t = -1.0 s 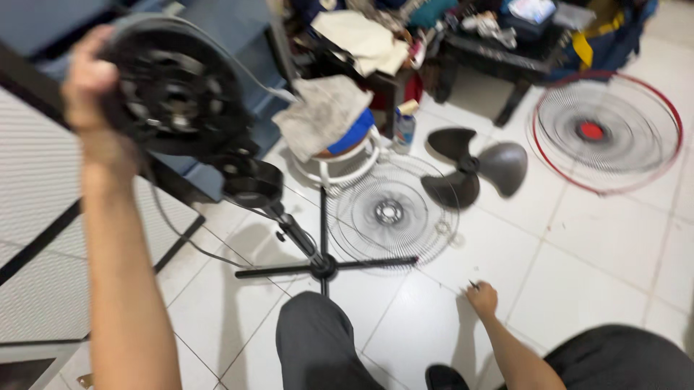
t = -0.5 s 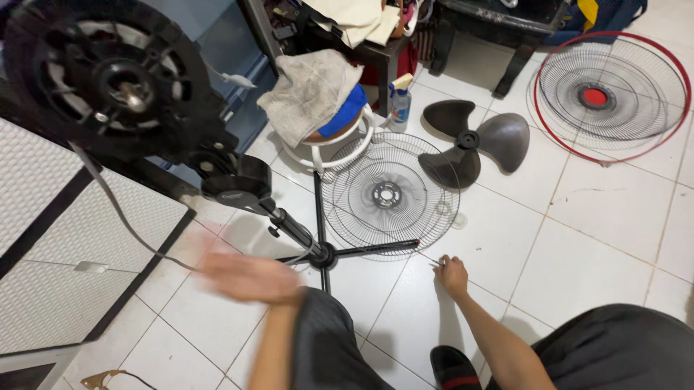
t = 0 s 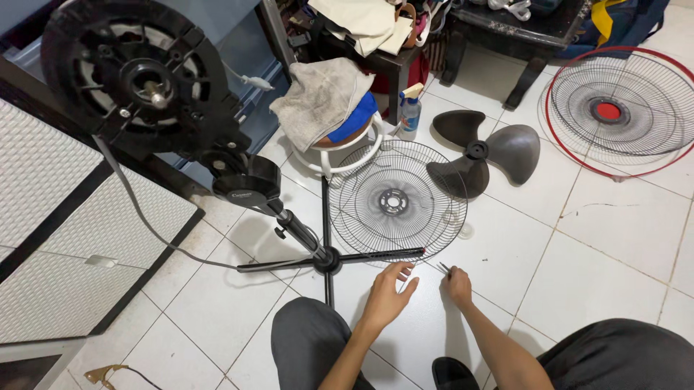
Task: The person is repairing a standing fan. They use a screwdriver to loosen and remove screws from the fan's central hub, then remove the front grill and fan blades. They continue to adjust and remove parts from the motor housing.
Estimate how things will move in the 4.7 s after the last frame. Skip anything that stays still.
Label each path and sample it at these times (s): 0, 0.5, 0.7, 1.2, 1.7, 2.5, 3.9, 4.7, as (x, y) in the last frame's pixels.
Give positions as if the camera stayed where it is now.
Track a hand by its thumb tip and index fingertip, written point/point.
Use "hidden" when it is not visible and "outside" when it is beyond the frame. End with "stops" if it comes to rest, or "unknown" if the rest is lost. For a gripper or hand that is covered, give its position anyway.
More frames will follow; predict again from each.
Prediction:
long metal screws: (445, 270) (452, 176) (377, 145) (236, 99) (235, 95) (231, 89) (163, 118) (155, 119)
left hand: (416, 280)/(412, 266) (387, 248)/(381, 231) (326, 226)/(302, 209) (49, 68)/(56, 29) (64, 73)/(67, 35) (52, 62)/(74, 34) (57, 60)/(79, 38) (61, 59)/(75, 32)
right hand: (447, 274)/(450, 274) (438, 170)/(438, 169) (357, 137)/(357, 130) (192, 81)/(182, 72) (196, 81)/(185, 72) (193, 78)/(184, 68) (140, 89)/(84, 77) (136, 85)/(78, 76)

